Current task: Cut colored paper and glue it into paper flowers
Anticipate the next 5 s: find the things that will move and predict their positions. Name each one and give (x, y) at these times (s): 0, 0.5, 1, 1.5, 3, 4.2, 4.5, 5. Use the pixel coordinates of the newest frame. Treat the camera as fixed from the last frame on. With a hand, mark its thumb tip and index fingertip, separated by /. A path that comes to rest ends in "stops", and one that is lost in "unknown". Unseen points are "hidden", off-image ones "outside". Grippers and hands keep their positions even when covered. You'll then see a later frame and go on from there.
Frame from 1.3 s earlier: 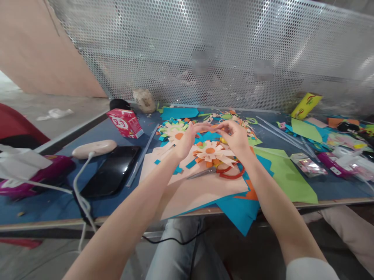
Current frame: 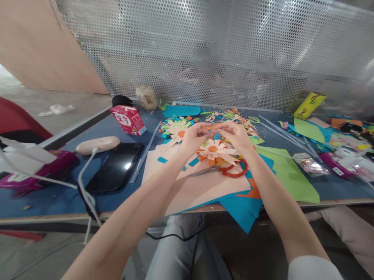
peach and orange paper flower with blue strip: (214, 150) (214, 149) (213, 150) (212, 152) (210, 122) (200, 123) (200, 123) (195, 119)
yellow hot glue gun: hidden hidden hidden hidden hidden (236, 142) (237, 140) (240, 112)
left hand: (216, 135)/(213, 127) (190, 103)/(188, 94) (142, 134)/(133, 119) (202, 159)/(207, 147) (201, 130)/(205, 129) (200, 132)/(186, 119) (199, 130)/(187, 123) (194, 126)/(190, 122)
right hand: (218, 130)/(217, 129) (220, 143)/(217, 139) (218, 142)/(218, 144) (215, 142)/(217, 143) (217, 129)/(222, 124) (232, 144)/(243, 151) (235, 142)/(243, 145) (235, 123)/(240, 113)

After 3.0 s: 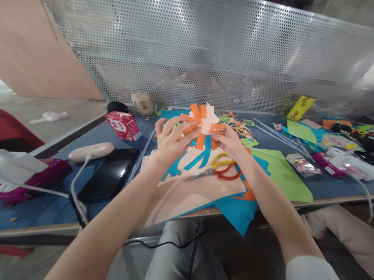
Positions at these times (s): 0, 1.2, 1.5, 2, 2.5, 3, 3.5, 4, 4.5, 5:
peach and orange paper flower with blue strip: (204, 126) (195, 127) (195, 127) (190, 124) stops
yellow hot glue gun: hidden (231, 145) (232, 143) (232, 115) (213, 125) (209, 129) stops
left hand: (195, 134)/(199, 133) (194, 136)/(181, 123) (194, 134)/(182, 127) (189, 131)/(185, 126) stops
right hand: (210, 133)/(216, 128) (227, 147)/(238, 153) (230, 145)/(238, 147) (228, 127)/(233, 116) (212, 137)/(219, 129) (209, 140)/(212, 129) stops

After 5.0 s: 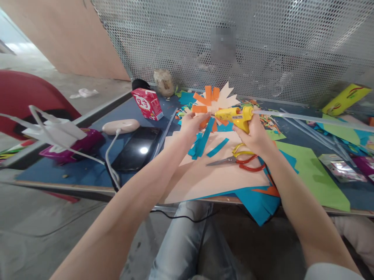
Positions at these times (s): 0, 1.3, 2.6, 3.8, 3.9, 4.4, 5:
peach and orange paper flower with blue strip: (213, 107) (207, 104) (225, 112) (238, 116) (238, 116) (236, 122) (222, 139)
yellow hot glue gun: (237, 116) (237, 117) hidden hidden hidden hidden (261, 133)
left hand: (211, 113)/(207, 113) (205, 110)/(200, 110) (220, 117)/(217, 114) (220, 125)/(223, 113) (219, 122)/(220, 101) (222, 114)/(205, 86) (219, 119)/(220, 120)
right hand: (234, 128)/(240, 119) (235, 128)/(241, 116) (245, 121)/(245, 103) (244, 119)/(243, 120) (245, 119)/(243, 118) (240, 126)/(235, 119) (251, 157)/(243, 152)

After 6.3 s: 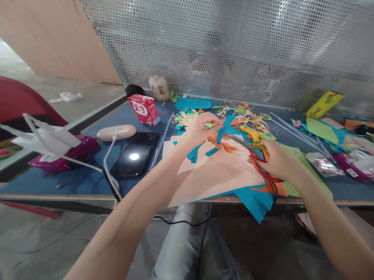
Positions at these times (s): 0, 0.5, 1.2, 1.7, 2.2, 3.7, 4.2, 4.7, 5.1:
peach and orange paper flower with blue strip: (221, 143) (222, 144) (221, 145) (218, 146) (218, 144) (226, 126) (231, 124) (234, 123) (235, 122)
scissors with red and yellow handles: (251, 148) (250, 145) (248, 145) (254, 143) (264, 146) stops
left hand: (222, 126)/(222, 126) (222, 128)/(222, 127) (224, 128)/(223, 128) (214, 129)/(215, 130) (211, 126)/(213, 125) (223, 131)/(218, 101) (227, 136)/(231, 110) (223, 132)/(229, 122) (223, 131)/(230, 123)
right hand: (251, 157)/(257, 148) (252, 154)/(258, 145) (250, 154)/(256, 147) (251, 144)/(258, 147) (228, 155)/(221, 150) (233, 128)/(231, 129) (242, 132)/(234, 128) (244, 129)/(238, 125) (243, 130)/(238, 123)

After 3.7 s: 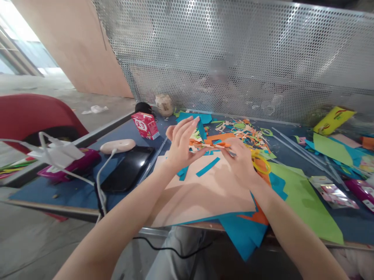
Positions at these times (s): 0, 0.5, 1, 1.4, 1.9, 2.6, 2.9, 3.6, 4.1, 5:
peach and orange paper flower with blue strip: (212, 145) (215, 145) (219, 143) (221, 142) (220, 143) (219, 145) (214, 153) (212, 155) (213, 155) (214, 144)
left hand: (210, 150)/(200, 123) (213, 156)/(209, 133) (209, 152)/(214, 142) (209, 151)/(215, 143) (208, 149)/(214, 141) (211, 150)/(214, 134) (199, 129)/(202, 120) (204, 134)/(202, 127) (202, 130)/(206, 131) (196, 127)/(204, 127)
right hand: (222, 147)/(220, 148) (229, 152)/(220, 148) (232, 150)/(224, 145) (231, 150)/(224, 144) (230, 149)/(224, 144) (227, 147)/(225, 147) (221, 150)/(221, 149) (219, 153)/(221, 152) (219, 152)/(225, 153) (223, 149)/(225, 144)

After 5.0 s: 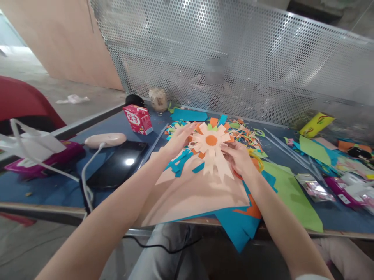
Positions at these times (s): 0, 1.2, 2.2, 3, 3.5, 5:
peach and orange paper flower with blue strip: (212, 142) (207, 131) (209, 135) (209, 136) (210, 137) (214, 140)
left hand: (194, 124)/(201, 124) (199, 135)/(196, 136) (202, 140)/(200, 137) (201, 140)/(202, 137) (202, 141)/(204, 139) (202, 134)/(203, 133)
right hand: (220, 147)/(222, 142) (231, 148)/(247, 128) (227, 148)/(236, 132) (227, 149)/(225, 138) (228, 149)/(224, 137) (217, 148)/(221, 141)

